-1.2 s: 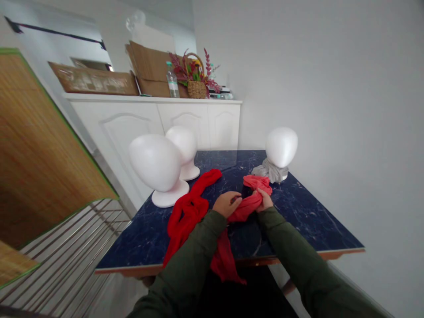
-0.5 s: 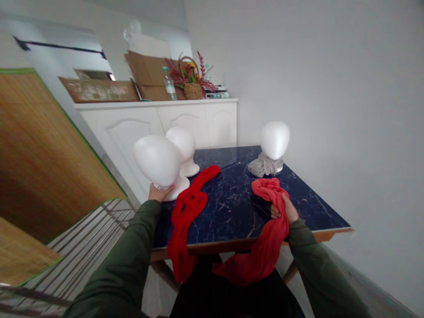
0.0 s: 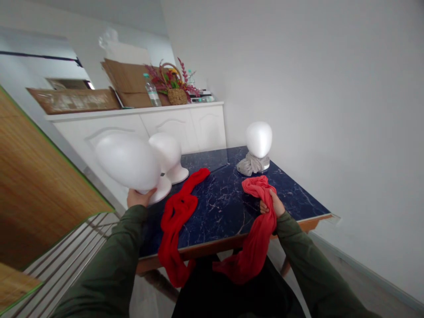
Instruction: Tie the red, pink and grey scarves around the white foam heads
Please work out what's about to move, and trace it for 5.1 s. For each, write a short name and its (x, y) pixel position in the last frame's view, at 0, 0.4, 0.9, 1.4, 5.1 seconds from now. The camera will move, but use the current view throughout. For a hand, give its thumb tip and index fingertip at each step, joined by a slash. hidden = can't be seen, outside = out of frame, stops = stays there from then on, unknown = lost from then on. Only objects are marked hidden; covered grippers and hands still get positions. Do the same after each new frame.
pink scarf: (265, 221) (270, 225) (290, 248) (262, 253) (222, 221)
white foam head: (132, 165) (191, 176) (219, 183) stops
left hand: (156, 190)/(140, 187) (205, 205)/(199, 191) (219, 220)/(203, 203) (230, 256)/(238, 246) unknown
right hand: (269, 188)/(267, 206) (274, 191)/(271, 207) (304, 228)/(314, 269) (280, 229)/(287, 273) (229, 227)/(232, 234)

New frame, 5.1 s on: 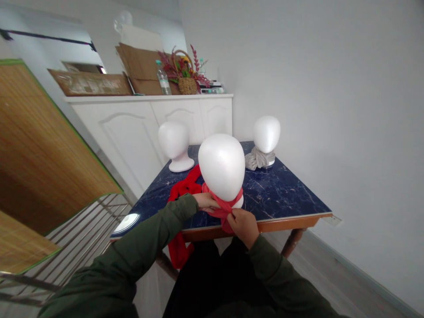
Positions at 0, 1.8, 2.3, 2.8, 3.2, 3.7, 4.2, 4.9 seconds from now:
pink scarf: (223, 208) hidden (278, 175) (275, 177) stops
red scarf: (184, 189) (184, 189) (190, 191) (190, 192) (211, 194) (231, 176) (223, 174) (228, 188)
white foam head: (222, 170) hidden (288, 150) stops
white foam head: (176, 144) (176, 144) (176, 144) (176, 144) (176, 144) (176, 144) (173, 142) (195, 148)

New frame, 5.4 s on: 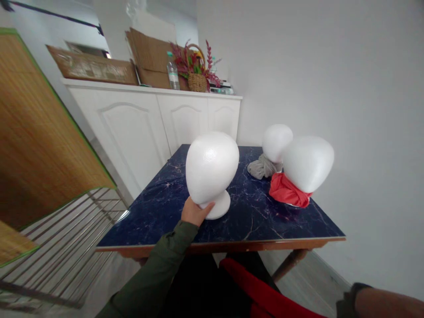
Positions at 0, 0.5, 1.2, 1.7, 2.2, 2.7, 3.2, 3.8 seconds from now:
red scarf: hidden hidden (256, 255) (253, 111) (242, 218) (236, 222) (218, 231) (218, 227)
white foam head: (212, 171) (214, 180) stops
left hand: (212, 203)/(205, 193) (214, 229)/(200, 215) (194, 255)/(209, 256) (167, 118)/(164, 116) unknown

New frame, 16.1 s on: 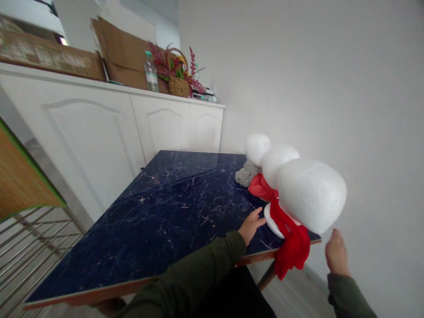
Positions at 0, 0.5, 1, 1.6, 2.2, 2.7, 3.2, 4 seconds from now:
red scarf: (291, 238) (277, 238) (220, 213) (220, 215) (219, 203) (221, 208) (224, 213) (198, 209)
white foam head: (308, 199) (301, 196) (223, 166) (220, 166) (220, 166) (222, 167) (222, 168) (135, 154)
left hand: (265, 219)/(261, 208) (269, 230)/(266, 207) (210, 199)/(204, 184) (218, 198)/(206, 187) (186, 188)/(190, 184) (210, 197)/(206, 183) (221, 194)/(209, 179) (156, 178)/(137, 176)
right hand: (335, 234)/(330, 226) (293, 235)/(288, 234) (229, 192)/(226, 199) (223, 196)/(234, 189) (239, 191)/(237, 191) unknown

